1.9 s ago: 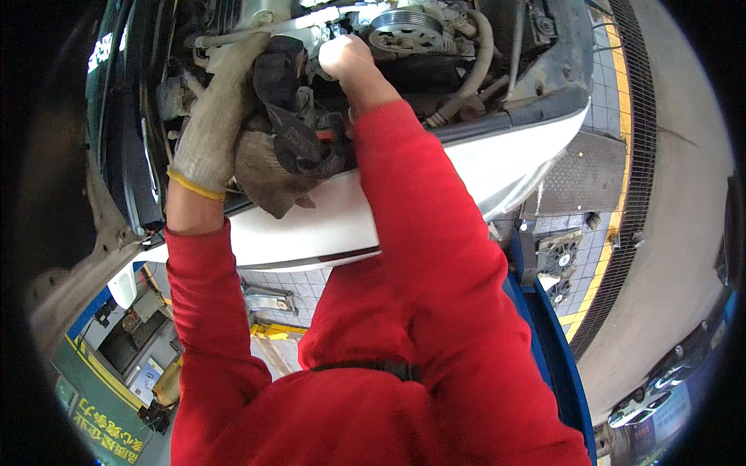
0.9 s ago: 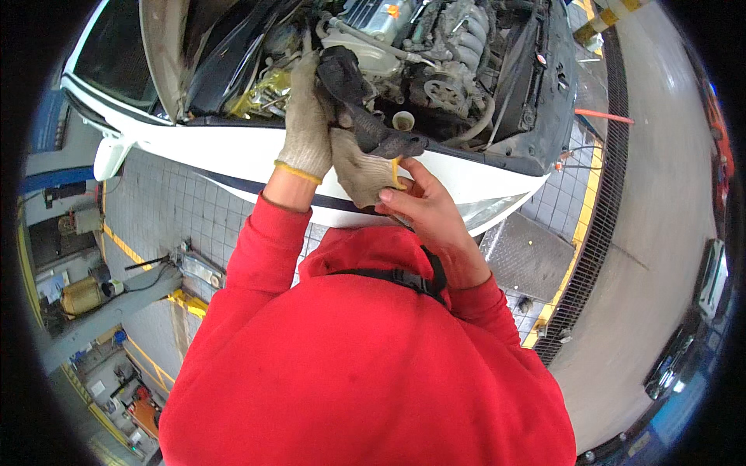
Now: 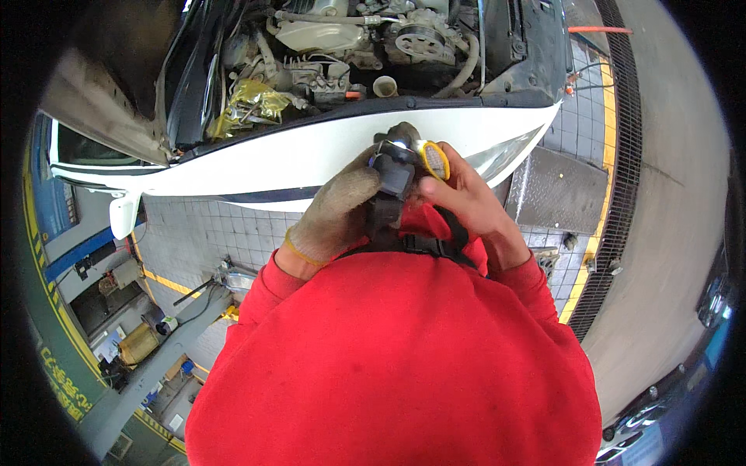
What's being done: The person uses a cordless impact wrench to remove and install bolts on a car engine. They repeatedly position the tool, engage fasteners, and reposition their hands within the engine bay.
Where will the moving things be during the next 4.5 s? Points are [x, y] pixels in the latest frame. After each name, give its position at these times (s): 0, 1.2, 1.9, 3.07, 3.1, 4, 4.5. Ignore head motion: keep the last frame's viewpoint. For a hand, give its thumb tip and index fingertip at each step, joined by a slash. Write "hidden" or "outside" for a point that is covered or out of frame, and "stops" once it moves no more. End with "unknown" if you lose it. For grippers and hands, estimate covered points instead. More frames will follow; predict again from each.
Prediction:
black headlamp with strap: [394, 172] [374, 146] [357, 123] [373, 152] [367, 153] [380, 88] [372, 56]
knit work glove with yellow cuff: [422, 151] [417, 138] [404, 126] hidden hidden hidden hidden
left hand: [371, 165]/[405, 159] [389, 174]/[389, 146] [369, 149]/[371, 121] [386, 184]/[369, 129] [381, 185]/[365, 131] [373, 109]/[374, 111] [373, 70]/[374, 78]
right hand: [419, 176]/[416, 166] [410, 159]/[435, 163] [421, 129]/[424, 155] [350, 85]/[338, 74] [346, 80]/[331, 72] [390, 99]/[390, 102] [382, 63]/[379, 68]

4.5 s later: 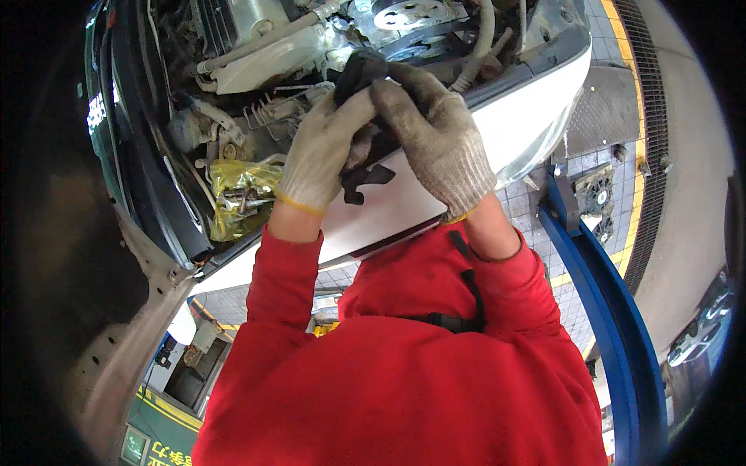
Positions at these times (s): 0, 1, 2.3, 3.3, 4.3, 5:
black headlamp with strap: [361, 73] [317, 66] [338, 61] [342, 57] [334, 45] [337, 46]
left hand: [377, 98]/[380, 101] [287, 74]/[324, 83] [299, 63]/[339, 82] [302, 56]/[344, 75] [340, 83]/[312, 39] [314, 39]/[339, 55]
right hand: [388, 86]/[381, 85] [356, 41]/[361, 45] [360, 42]/[363, 43] unknown

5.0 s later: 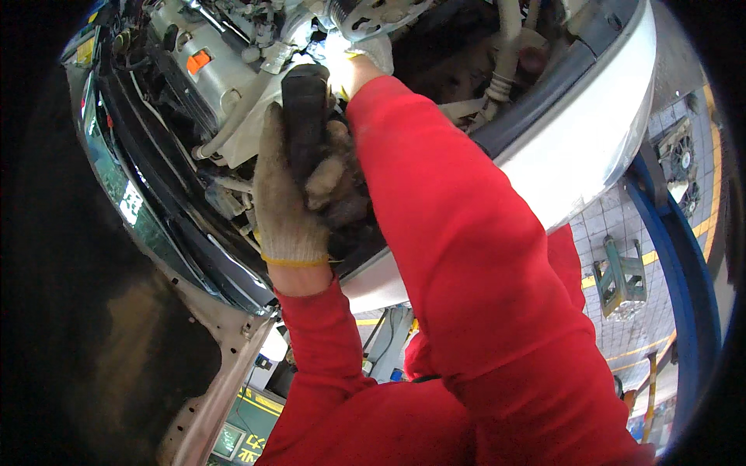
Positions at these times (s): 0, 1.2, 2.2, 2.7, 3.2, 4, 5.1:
black headlamp with strap: [305, 103] [331, 108] [339, 104] [336, 110] [335, 114] [319, 119] [264, 224]
left hand: [269, 113]/[317, 109] [357, 165]/[287, 122] [349, 165]/[296, 118] [330, 166]/[300, 118] [330, 166]/[300, 118] [331, 160]/[286, 119] [255, 248]/[279, 231]
right hand: [321, 53]/[330, 53] [347, 37]/[358, 38] [349, 41]/[359, 35] [353, 46]/[365, 42] [354, 46]/[366, 45] [363, 51]/[374, 58] [351, 14]/[350, 29]

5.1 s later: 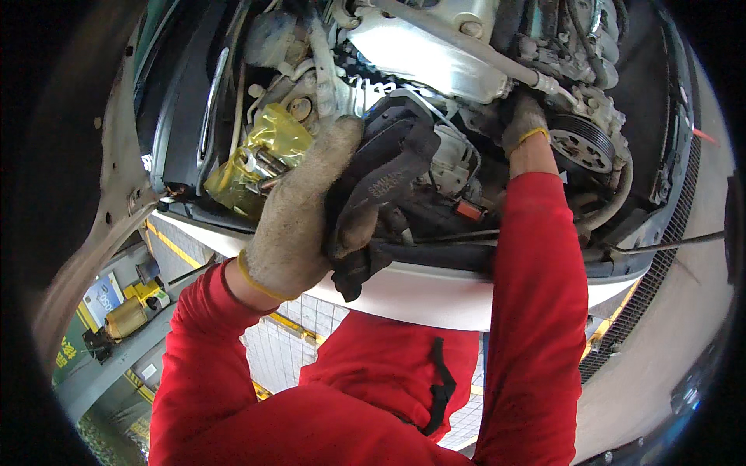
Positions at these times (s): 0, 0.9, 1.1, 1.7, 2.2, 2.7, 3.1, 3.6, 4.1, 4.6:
black headlamp with strap: [390, 140] [407, 85] [413, 87] [394, 76] [278, 44] [287, 61] [280, 57] [384, 66] [435, 148] [432, 144]
left hand: [350, 146]/[382, 161] [376, 85]/[394, 66] [379, 93]/[399, 66] [355, 74]/[377, 56] [261, 20]/[321, 11] [274, 20]/[314, 5] [272, 27]/[314, 16] [347, 59]/[392, 67] [403, 184]/[431, 117] [403, 172]/[433, 113]
right hand: [516, 81]/[499, 82] [495, 102]/[509, 82] [493, 99]/[507, 83] [500, 81]/[505, 79] [519, 81]/[505, 82] [523, 82]/[502, 82] [523, 79]/[501, 79] [503, 102]/[511, 104] [501, 89]/[504, 88] [495, 102]/[501, 89]

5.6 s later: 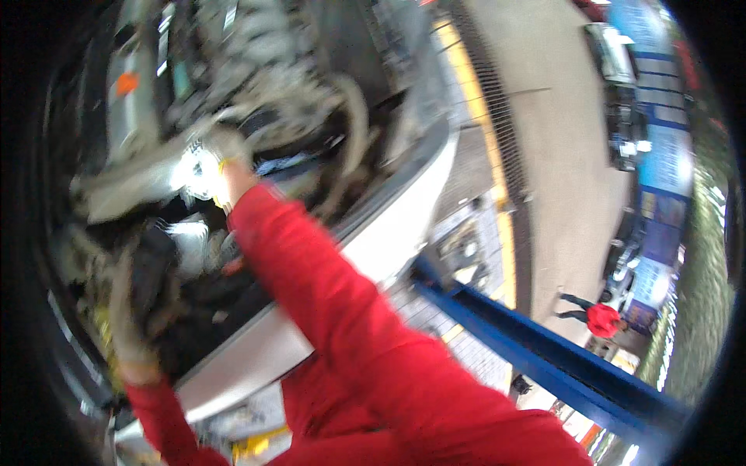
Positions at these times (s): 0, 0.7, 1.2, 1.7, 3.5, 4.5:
black headlamp with strap: [154, 259] [153, 246] [154, 247] [158, 245] [166, 251] [181, 253]
left hand: [154, 287]/[129, 245] [126, 245]/[149, 229] [127, 241]/[147, 235] [128, 237]/[152, 235] [179, 294]/[144, 239] [186, 296]/[170, 235]
right hand: [190, 150]/[192, 151] [196, 157]/[208, 161] [200, 149]/[212, 156] [201, 138]/[201, 157] [213, 164]/[223, 161] [198, 147]/[193, 156]

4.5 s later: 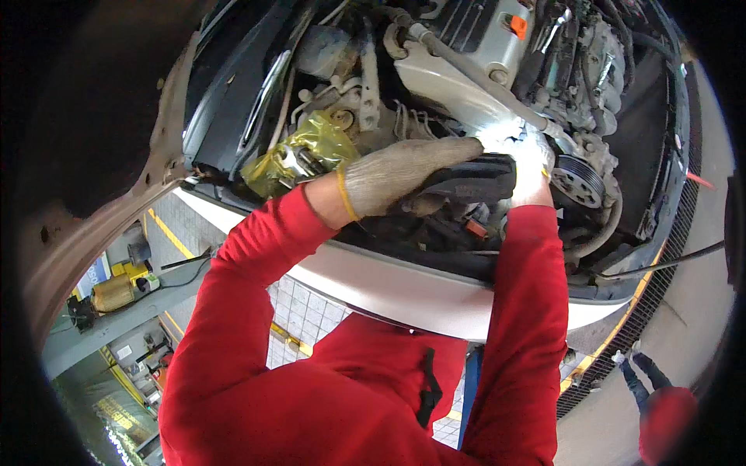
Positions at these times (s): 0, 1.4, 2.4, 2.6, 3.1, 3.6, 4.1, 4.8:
black headlamp with strap: [472, 181] [468, 180] [419, 148] [425, 144] [447, 182] [453, 194] [498, 197] [504, 195]
left hand: [445, 209]/[469, 159] [424, 204]/[463, 147] [402, 160]/[410, 114] [407, 153]/[418, 115] [434, 185]/[444, 155] [413, 189]/[437, 167] [429, 196]/[485, 167] [462, 187]/[493, 169]
right hand: [508, 122]/[496, 121] [526, 122]/[510, 120] [495, 107]/[490, 112] [491, 110]/[487, 112] [510, 115]/[504, 126] [517, 118]/[510, 126] [512, 121]/[507, 130] [527, 115]/[506, 130]

